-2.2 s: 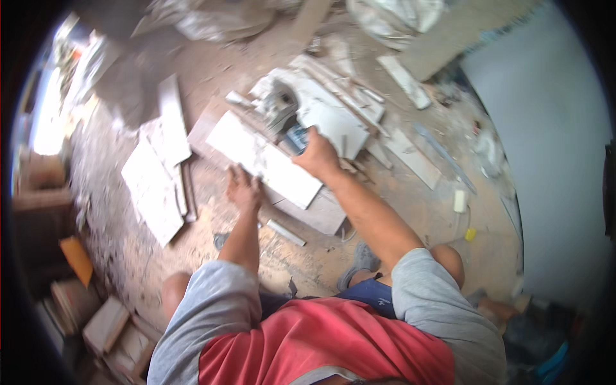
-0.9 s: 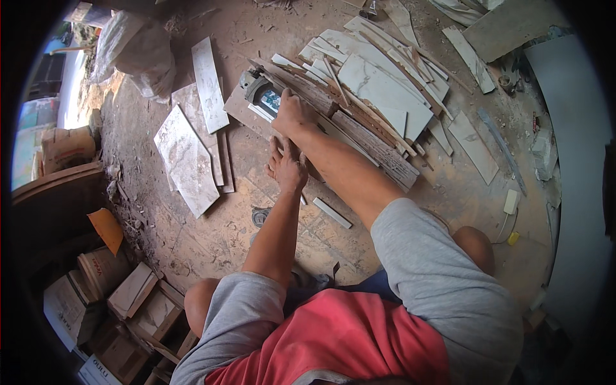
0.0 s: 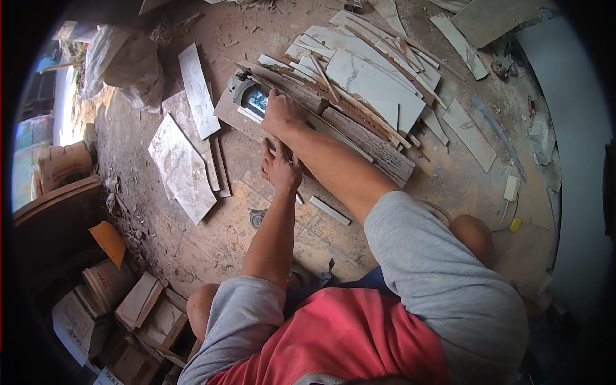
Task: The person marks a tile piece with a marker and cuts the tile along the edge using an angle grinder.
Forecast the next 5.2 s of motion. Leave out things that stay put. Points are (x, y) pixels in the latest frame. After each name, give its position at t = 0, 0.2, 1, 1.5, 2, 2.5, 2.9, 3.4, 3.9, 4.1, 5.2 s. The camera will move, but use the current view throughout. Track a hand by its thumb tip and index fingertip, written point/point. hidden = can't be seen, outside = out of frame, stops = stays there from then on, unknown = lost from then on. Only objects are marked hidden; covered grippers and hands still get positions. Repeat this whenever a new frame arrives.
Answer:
angle grinder: (254, 97) (254, 99) (257, 101) (259, 102) (263, 103) (265, 106) (268, 108) (272, 109) (280, 114) (283, 117) (294, 123)
right hand: (269, 118)/(278, 97) (269, 118)/(278, 97) (273, 120)/(280, 98) (274, 120)/(281, 98) (278, 123)/(285, 101) (281, 125)/(288, 102) (284, 131)/(292, 105) (285, 133)/(296, 109) (296, 139)/(306, 116) (300, 143)/(309, 119) (309, 148)/(320, 122)

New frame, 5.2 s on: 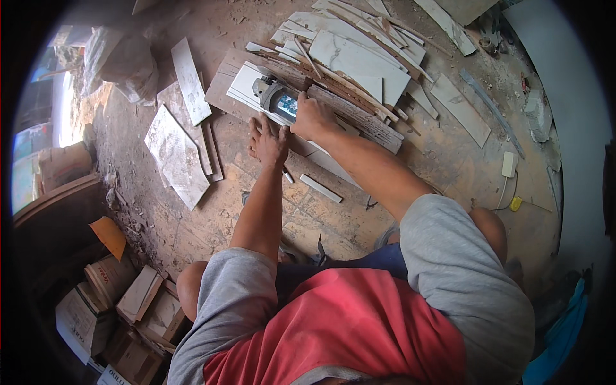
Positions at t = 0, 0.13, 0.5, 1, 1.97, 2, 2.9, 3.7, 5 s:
angle grinder: (281, 102) (282, 102) (287, 105) (291, 108) (306, 116) (306, 116) (324, 128) (335, 135) (334, 136)
right hand: (297, 125)/(306, 100) (298, 125)/(307, 100) (304, 127)/(312, 104) (309, 130)/(316, 106) (325, 139)/(331, 117) (325, 139)/(331, 117) (342, 150)/(347, 129) (355, 158)/(359, 138) (355, 160)/(358, 142)

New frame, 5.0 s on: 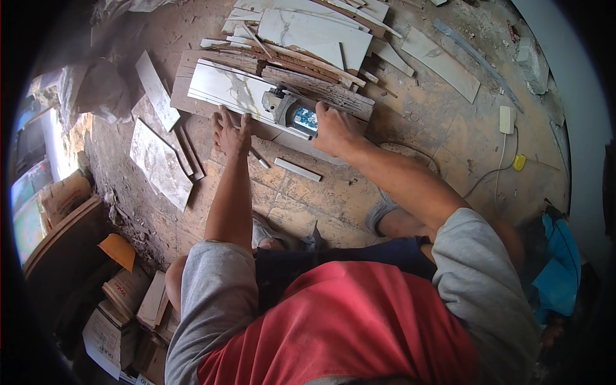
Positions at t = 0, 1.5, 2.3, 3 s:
angle grinder: (297, 114) (313, 120) (324, 125) (349, 113)
right hand: (323, 135)/(325, 115) (336, 142)/(340, 120) (347, 147)/(350, 126) (365, 142)/(374, 115)

